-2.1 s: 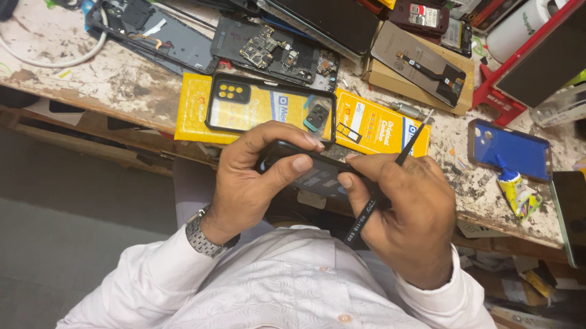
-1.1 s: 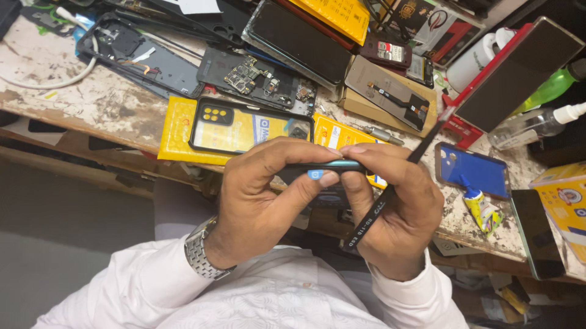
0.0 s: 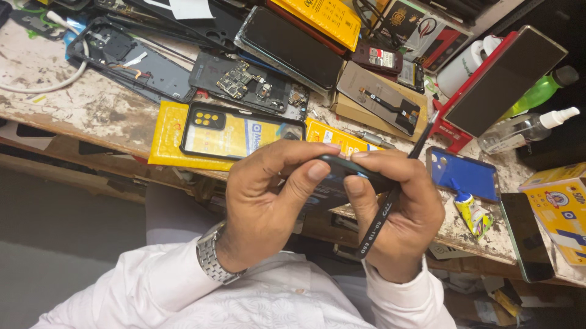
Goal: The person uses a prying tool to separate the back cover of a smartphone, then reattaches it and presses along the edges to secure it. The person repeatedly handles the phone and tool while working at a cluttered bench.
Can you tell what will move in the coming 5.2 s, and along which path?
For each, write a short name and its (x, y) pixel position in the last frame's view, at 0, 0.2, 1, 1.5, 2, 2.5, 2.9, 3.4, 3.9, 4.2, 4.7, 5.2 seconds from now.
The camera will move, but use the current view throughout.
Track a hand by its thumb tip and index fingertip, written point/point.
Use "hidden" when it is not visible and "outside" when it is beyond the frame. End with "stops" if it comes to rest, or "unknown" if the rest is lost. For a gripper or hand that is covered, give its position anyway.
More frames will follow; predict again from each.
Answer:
dark green smartphone: (334, 181) (348, 176) (347, 172) (339, 173) (331, 172) (324, 167) (324, 168) (329, 166) (330, 179) (352, 180) (339, 180) (330, 183)
black tweezers: (397, 187) (422, 191) (422, 184) (400, 179) (380, 177) (395, 176) (401, 179) (401, 197) (403, 178) (438, 202) (401, 178) (387, 181)
left hand: (323, 168)/(332, 151) (337, 182)/(343, 151) (329, 180)/(330, 157) (319, 183)/(322, 166) (318, 178)/(323, 161) (302, 166)/(305, 149) (295, 163)/(301, 141) (298, 159)/(298, 126) (322, 171)/(326, 152) (327, 192)/(329, 162) (321, 197)/(325, 174) (312, 189)/(314, 170)
right hand: (354, 180)/(371, 169) (378, 173)/(394, 167) (367, 177)/(384, 168) (351, 181)/(362, 167) (336, 179)/(343, 165) (348, 176)/(358, 162) (354, 174)/(365, 161) (359, 184)/(372, 175) (360, 172)/(371, 163) (415, 179)/(421, 169) (352, 184)/(362, 169) (349, 191)/(358, 173)

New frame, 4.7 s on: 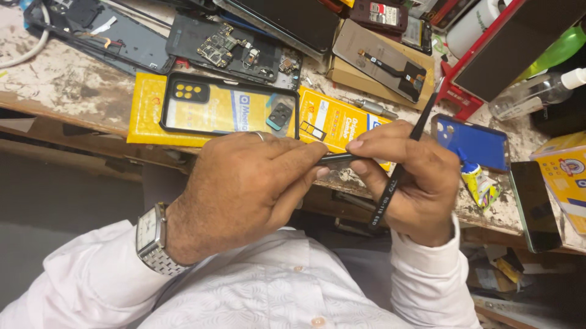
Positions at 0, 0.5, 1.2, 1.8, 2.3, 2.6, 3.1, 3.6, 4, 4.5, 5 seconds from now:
dark green smartphone: (335, 160) (325, 163) (308, 163) (308, 160) (248, 167) (208, 158) (208, 164) (209, 172) (173, 189) (209, 202) (219, 196)
black tweezers: (406, 157) (383, 155) (375, 159) (387, 153) (339, 153) (368, 116) (345, 88) (297, 117) stops
small camera lens cover: (279, 115) (279, 115) (279, 115) (279, 115) (279, 115) (279, 115) (279, 115) (268, 116) (273, 119) (216, 148) (196, 143)
left hand: (316, 180)/(319, 153) (305, 171)/(306, 149) (285, 170)/(288, 151) (262, 148)/(272, 135) (222, 158)/(222, 139) (178, 132)/(197, 117) (185, 135)/(204, 117) (197, 152)/(205, 131) (150, 126)/(207, 126) (164, 143)/(244, 141) (182, 142)/(241, 146)
right hand: (349, 163)/(361, 146) (347, 171)/(356, 150) (342, 168)/(357, 154) (351, 162)/(364, 156) (323, 184)/(325, 164) (370, 137)/(370, 128) (341, 125)/(344, 118) (270, 134)/(281, 106) (281, 119)/(285, 100) (241, 152)/(234, 121) (216, 148)/(210, 122)

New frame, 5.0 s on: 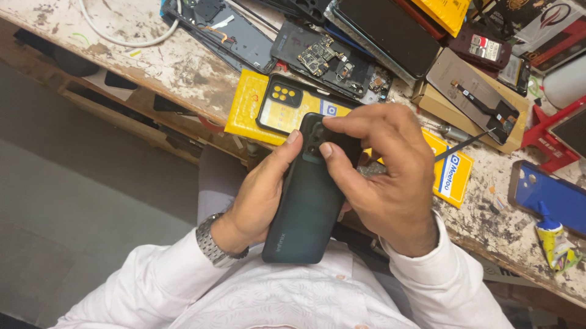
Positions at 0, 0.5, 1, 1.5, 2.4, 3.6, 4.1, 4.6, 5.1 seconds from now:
dark green smartphone: (308, 192) (309, 194) (315, 198) (313, 196) (303, 192) (330, 175) (337, 148) (352, 122) (341, 105)
small camera lens cover: (317, 141) (318, 144) (322, 148) (318, 143) (307, 139) (410, 144) (425, 144) stops
left hand: (289, 136)/(338, 151) (317, 162)/(340, 169) (319, 163)/(347, 170) (311, 158)/(342, 154) (281, 131)/(326, 135) (298, 107)/(367, 114) (316, 84)/(360, 92) (358, 108)/(335, 73) (359, 114)/(315, 63)
right hand: (329, 149)/(333, 125) (330, 151)/(336, 131) (335, 147)/(345, 125) (330, 146)/(339, 119) (314, 166)/(317, 123) (416, 147)/(424, 132) (378, 217)/(399, 178) (382, 205)/(389, 173) (404, 194)/(400, 167)

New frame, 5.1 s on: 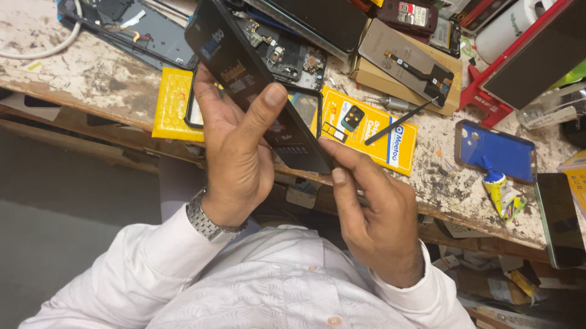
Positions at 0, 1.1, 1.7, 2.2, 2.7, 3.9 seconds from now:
dark green smartphone: (256, 90) (274, 117) (307, 154) (302, 151) (305, 154) (254, 97)
left hand: (274, 96)/(225, 48) (306, 130)/(236, 56) (335, 187)/(283, 104) (332, 194)/(277, 107) (333, 193)/(277, 108) (275, 109)/(221, 54)
right hand: (340, 172)/(331, 145) (332, 164)/(351, 129) (350, 138)/(365, 99) (366, 141)/(368, 95) (367, 132)/(366, 97) (324, 170)/(324, 141)

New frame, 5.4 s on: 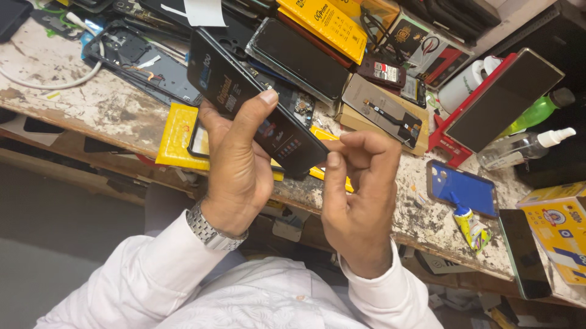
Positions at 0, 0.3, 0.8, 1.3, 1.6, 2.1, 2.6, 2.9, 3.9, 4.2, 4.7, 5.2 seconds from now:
dark green smartphone: (255, 102) (246, 100) (244, 100) (243, 102) (224, 106) (251, 122) (275, 136) (247, 108) (335, 132) (339, 136) (349, 149) (327, 150)
left hand: (265, 100)/(232, 74) (264, 102)/(224, 74) (263, 106)/(217, 73) (258, 117)/(216, 74) (245, 120)/(201, 69) outside (281, 95)/(246, 50) (256, 128)/(227, 89) (317, 160)/(327, 76) (313, 156)/(341, 87) (302, 156)/(351, 108) (337, 174)/(344, 95)
right hand: (333, 154)/(347, 136) (333, 156)/(344, 140) (328, 155)/(338, 140) (382, 168)/(401, 148) (444, 117)/(467, 96) outside (431, 50)/(450, 23) (439, 107)/(458, 81) (392, 143)/(389, 114) (383, 145)/(380, 111) (380, 134)/(380, 120) (396, 126)/(399, 121)

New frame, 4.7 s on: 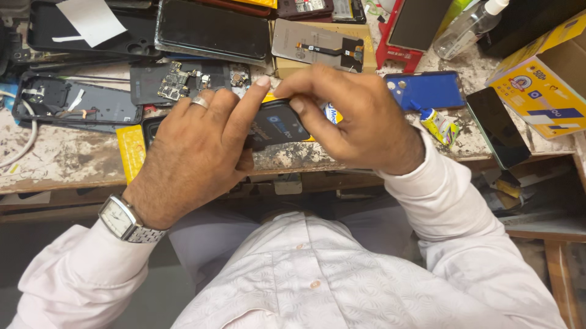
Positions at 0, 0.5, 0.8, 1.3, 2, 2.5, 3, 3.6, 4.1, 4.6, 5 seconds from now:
dark green smartphone: (273, 126) (253, 133) (266, 136) (266, 131) (258, 123) (247, 113) (199, 97) (178, 93) (163, 91) (165, 95) (164, 99)
left hand: (239, 145)/(259, 81) (268, 157)/(253, 67) (261, 153)/(268, 93) (267, 141)/(273, 94) (268, 102)/(266, 100) (246, 95)/(255, 97) (187, 87)/(186, 85) (185, 92)/(151, 64) (189, 99)/(140, 79) (179, 100)/(156, 81) (148, 88)/(152, 62)
right hand: (293, 100)/(282, 88) (302, 88)/(296, 84) (304, 116)/(286, 123) (295, 155)/(273, 162) (279, 183)/(276, 185) (280, 176)/(271, 179) (277, 126)/(281, 110) (271, 128)/(273, 112) (274, 125)/(274, 114) (263, 125)/(270, 114) (250, 153)/(256, 133)

